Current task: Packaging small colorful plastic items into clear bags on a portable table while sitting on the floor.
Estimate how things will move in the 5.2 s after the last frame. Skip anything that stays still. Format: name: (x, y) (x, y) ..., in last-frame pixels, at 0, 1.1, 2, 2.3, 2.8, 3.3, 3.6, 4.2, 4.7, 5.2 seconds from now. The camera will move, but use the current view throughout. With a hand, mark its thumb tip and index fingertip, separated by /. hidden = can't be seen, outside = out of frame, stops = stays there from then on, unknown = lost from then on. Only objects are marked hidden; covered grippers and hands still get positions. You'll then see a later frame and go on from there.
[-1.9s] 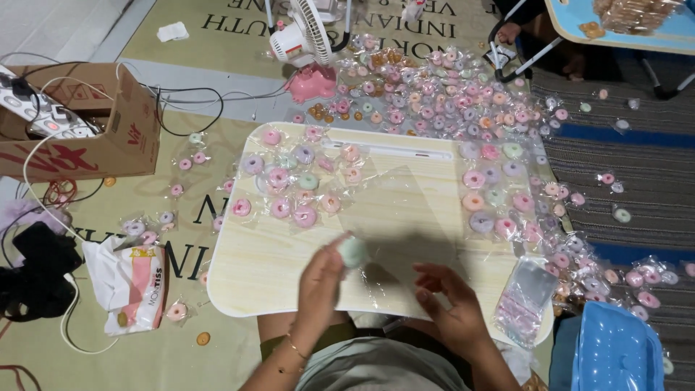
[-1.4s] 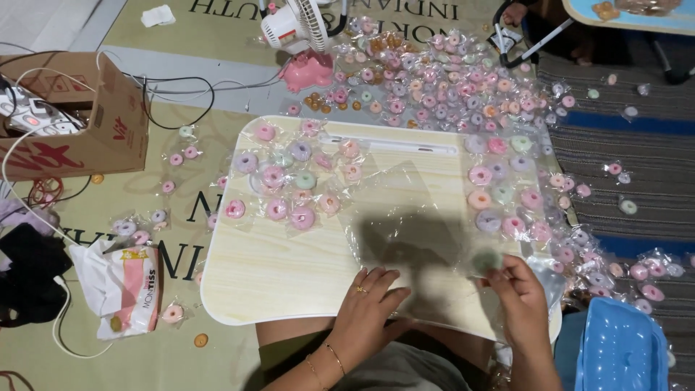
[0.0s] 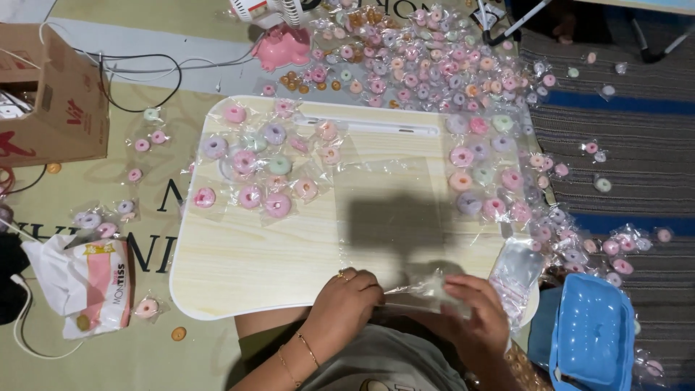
large clear plastic bag: (393, 234) (400, 220) (396, 229) (396, 235) (395, 235) (399, 234) (398, 230) (395, 238) stops
wrapped mint green toy donut: (443, 289) hidden (393, 178) (391, 188) (388, 184) (380, 176) stops
wrapped peach toy donut: (306, 188) (306, 188) (306, 188) (306, 188) (306, 188) (306, 188) (306, 188) (306, 188) (306, 188) (319, 181)
left hand: (370, 303)/(379, 301) (396, 297)/(416, 271) (413, 313)/(441, 294) (383, 268)/(376, 243) (361, 253)/(340, 218) (364, 223)/(356, 192) (359, 218)/(356, 188) (344, 241)/(342, 208) (330, 269)/(327, 237) (331, 268)/(327, 237)
right hand: (442, 309)/(446, 293) (399, 281)/(398, 253) (377, 225)/(383, 194) (379, 235)/(383, 202) (371, 236)/(377, 203) (373, 236)/(378, 199) (387, 255)/(389, 216) (424, 254)/(415, 245) (321, 186)/(332, 163) (329, 193)/(334, 177)

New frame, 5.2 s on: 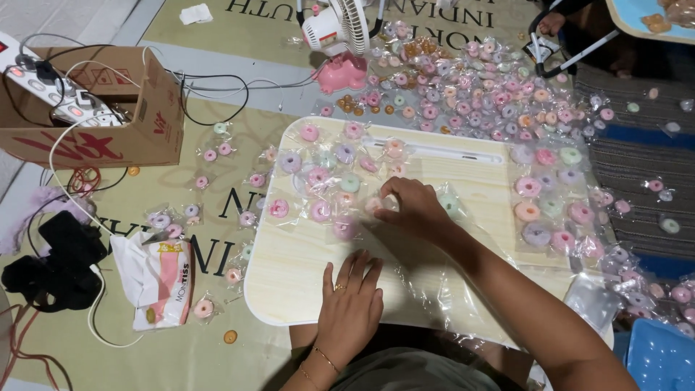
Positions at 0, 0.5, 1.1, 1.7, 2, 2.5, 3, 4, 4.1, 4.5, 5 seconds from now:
large clear plastic bag: (447, 274) (455, 269) (448, 262) (445, 261) (445, 259) (443, 258) (442, 261) (450, 270) stops
wrapped peach toy donut: (376, 205) (481, 233) (549, 296) (541, 297) (545, 298) (481, 335) (471, 318) (446, 281) (444, 282) (418, 260) (415, 250)
left hand: (380, 294)/(378, 262) (393, 297)/(379, 264) (457, 342)/(459, 299) (458, 352)/(463, 300) (458, 337)/(462, 299) (473, 335)/(475, 295) (479, 341)/(491, 301) (406, 288)/(385, 247) (407, 288)/(385, 246) (412, 290)/(387, 248) (414, 289)/(388, 247)
right hand: (380, 216)/(387, 200) (483, 250)/(505, 232) (573, 304)/(582, 287) (562, 302)/(560, 286) (566, 304)/(567, 287) (495, 335)/(481, 320) (470, 345)/(471, 316) (445, 318)/(436, 281) (448, 318)/(438, 282) (419, 300)/(418, 265) (417, 287)/(414, 255)

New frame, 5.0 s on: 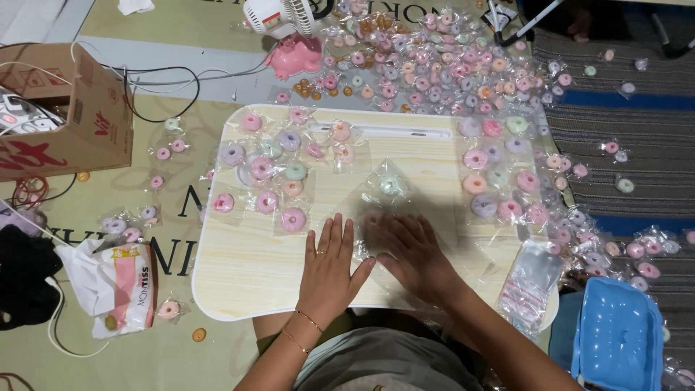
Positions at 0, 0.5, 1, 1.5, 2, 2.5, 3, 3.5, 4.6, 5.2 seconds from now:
wrapped peach toy donut: (374, 222) (367, 216) (366, 213) (368, 204) (370, 204) (373, 208) hidden hidden (371, 199) (364, 195)
left hand: (374, 259)/(349, 222) (372, 257)/(349, 220) (372, 257)/(349, 223) (374, 258)/(352, 220) (370, 258)/(355, 219) (369, 257)/(356, 220) (368, 257)/(356, 222) (365, 256)/(355, 220) (368, 256)/(363, 217) (361, 253)/(359, 217)
right hand: (380, 258)/(374, 227) (372, 251)/(370, 221) (385, 250)/(371, 219) (383, 249)/(382, 221) (383, 254)/(379, 221) (380, 250)/(377, 215) (390, 252)/(382, 223) (397, 251)/(383, 218) (395, 253)/(387, 215) (472, 316)/(456, 292)

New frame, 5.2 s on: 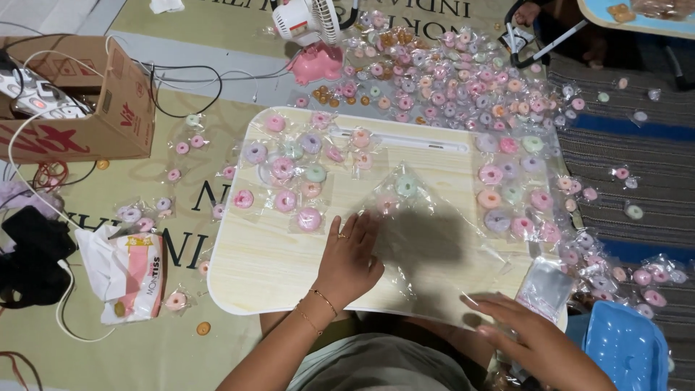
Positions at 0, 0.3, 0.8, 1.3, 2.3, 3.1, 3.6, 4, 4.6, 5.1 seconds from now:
large clear plastic bag: (424, 243) (425, 241) (424, 236) (422, 238) (445, 245) (410, 225) stops
wrapped bright pink toy donut: (243, 199) (243, 199) (243, 199) (243, 199) (277, 236) (412, 286) (514, 288) (513, 310) (465, 303) (445, 282)
left hand: (374, 257)/(375, 221) (388, 263)/(394, 231) unknown
right hand: (482, 327)/(465, 302) (492, 328)/(474, 308) (459, 322)/(445, 309) (450, 322)/(432, 300) (418, 309)/(407, 300) (428, 304)/(417, 292) (532, 292)/(538, 275) (517, 295)/(517, 277) (463, 297)/(469, 285) (440, 311)/(439, 288)

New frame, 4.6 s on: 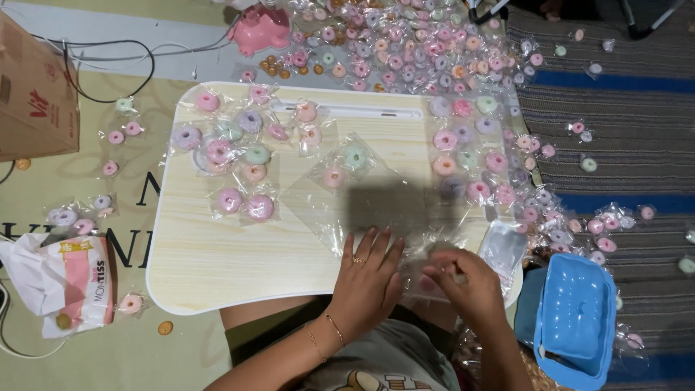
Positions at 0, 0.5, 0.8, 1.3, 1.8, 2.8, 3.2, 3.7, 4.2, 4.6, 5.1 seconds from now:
large clear plastic bag: (375, 210) (371, 209) (364, 210) (373, 210) (367, 215) (365, 220) stops
wrapped bright pink toy donut: (429, 280) (407, 262) (394, 254) (371, 239) (358, 235) (336, 214) (327, 220) (322, 220) (310, 217) (312, 218) (310, 211)
left hand: (399, 276)/(400, 242) (397, 277)/(400, 241) (394, 281)/(388, 233) (327, 238)/(295, 199) (342, 289)/(337, 286) (381, 310)/(373, 312) (320, 245)/(292, 201) (320, 241)/(297, 199) (319, 239)/(303, 203) (318, 241)/(309, 204) (318, 238)/(313, 206)
right hand: (428, 273)/(435, 260) (407, 290)/(404, 267) (389, 301)/(389, 251) (381, 277)/(365, 244) (365, 268)/(361, 249) (341, 244)/(333, 215) (341, 241)/(330, 219) (334, 239)/(328, 229) (336, 242)/(331, 238) (329, 253)/(332, 242) (368, 281)/(353, 240)

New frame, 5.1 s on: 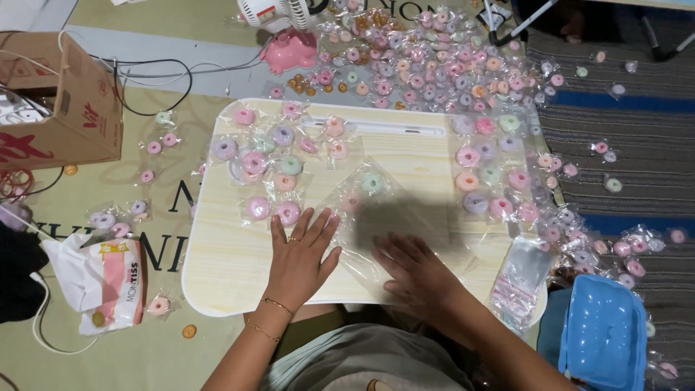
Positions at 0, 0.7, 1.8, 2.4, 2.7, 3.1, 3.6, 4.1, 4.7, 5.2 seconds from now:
wrapped light pink toy donut: (258, 207) (258, 207) (258, 207) (224, 221) (365, 283) (391, 301) (392, 304) (408, 307) (498, 282) (481, 283)
left hand: (339, 248)/(336, 217) (345, 256)/(339, 223) (252, 228)/(238, 224) (222, 232)/(212, 234) (357, 287)/(349, 266) (389, 318)/(383, 297) (397, 318)/(395, 292) (402, 319)/(409, 305) (408, 317)/(402, 262) (411, 307)/(402, 261)
right hand: (387, 293)/(373, 252) (462, 294)/(453, 280) (459, 287)/(453, 272) (456, 286)/(451, 271) (423, 301)/(418, 268) (409, 311)/(407, 298) (412, 311)/(409, 303) (415, 321)/(409, 304) (516, 280)/(510, 270) (499, 279)/(492, 271)

